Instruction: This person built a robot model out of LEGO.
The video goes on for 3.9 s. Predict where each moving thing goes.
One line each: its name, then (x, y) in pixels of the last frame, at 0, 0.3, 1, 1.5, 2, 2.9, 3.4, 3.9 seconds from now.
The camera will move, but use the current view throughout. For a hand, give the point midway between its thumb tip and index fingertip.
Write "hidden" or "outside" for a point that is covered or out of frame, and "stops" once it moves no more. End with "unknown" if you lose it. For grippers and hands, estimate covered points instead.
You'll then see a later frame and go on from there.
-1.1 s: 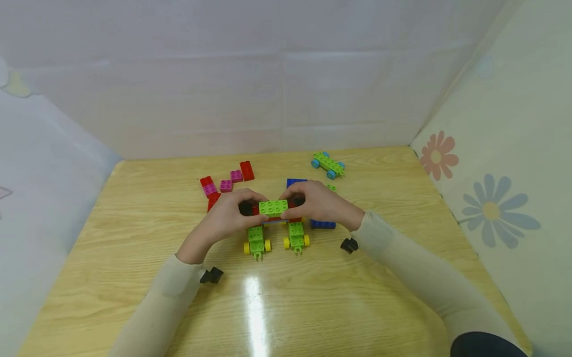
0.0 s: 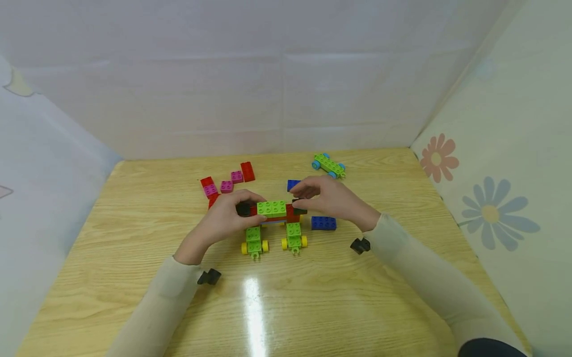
long blue brick: (324, 223) (324, 223) (324, 223) (324, 223) (324, 223) (324, 223) (325, 200) hidden
left hand: (258, 212) (256, 212) (249, 212) (237, 215) stops
right hand: (285, 200) (292, 197) (312, 204) (324, 218) (324, 223) (325, 223) (327, 202) unknown

